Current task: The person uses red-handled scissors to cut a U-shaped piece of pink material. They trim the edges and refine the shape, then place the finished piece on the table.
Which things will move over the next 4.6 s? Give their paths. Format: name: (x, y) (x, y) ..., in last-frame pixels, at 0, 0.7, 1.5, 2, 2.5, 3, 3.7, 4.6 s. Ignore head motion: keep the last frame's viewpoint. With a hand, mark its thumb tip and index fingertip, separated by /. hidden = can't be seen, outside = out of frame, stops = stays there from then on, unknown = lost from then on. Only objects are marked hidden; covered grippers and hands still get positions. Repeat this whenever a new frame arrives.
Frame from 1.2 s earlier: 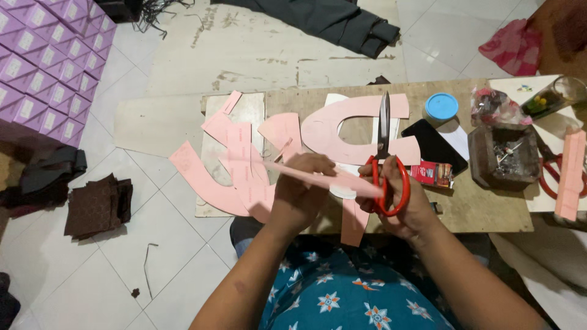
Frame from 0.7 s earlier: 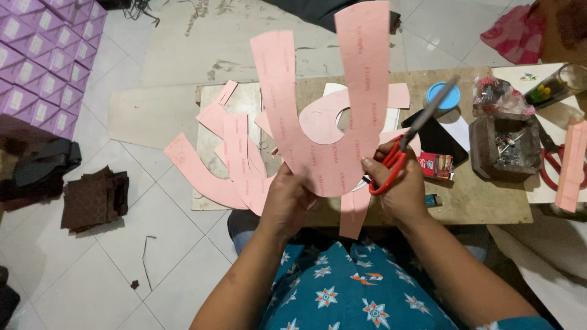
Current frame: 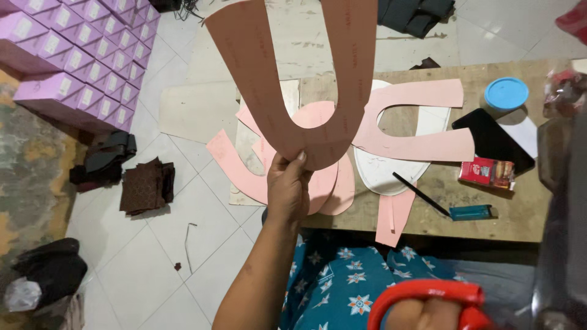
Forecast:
U-shaped pink piece with printed text: (307, 145) (303, 148) (326, 145) (328, 150) (323, 152) (320, 160) (321, 160) (333, 163)
red-handled scissors: (468, 298) (425, 168) (397, 162) (397, 167) (400, 152) (417, 153) (425, 163) (425, 163)
thin black pen: (422, 195) (422, 195) (422, 195) (422, 195) (422, 195) (422, 195) (416, 181) (381, 163)
left hand: (301, 152)/(302, 143) (298, 154)/(293, 136) (316, 150)/(316, 136) (316, 152)/(318, 138) (314, 155)/(313, 140) (315, 159)/(313, 144) (318, 164)/(316, 150) (328, 168)/(330, 151)
right hand: (448, 274)/(413, 253) (411, 185)/(394, 173) (378, 177)/(409, 159) (378, 180)/(405, 160) (383, 165)/(416, 145) (401, 161)/(428, 146) (429, 145)/(433, 146) (467, 226)/(466, 220)

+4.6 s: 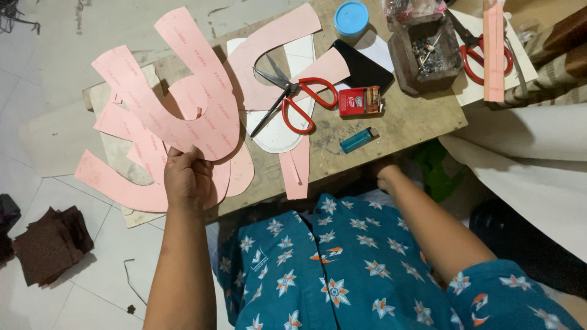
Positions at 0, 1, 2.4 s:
U-shaped pink piece with printed text: (197, 131) (180, 144) (181, 131)
stack of pink U-shaped pieces with green marks: hidden (551, 175) (313, 50)
left hand: (194, 138)/(189, 119) (174, 149)/(161, 122) (160, 137)/(155, 113)
right hand: (356, 145)/(356, 140) (542, 144)/(534, 129) (349, 55)/(349, 37)

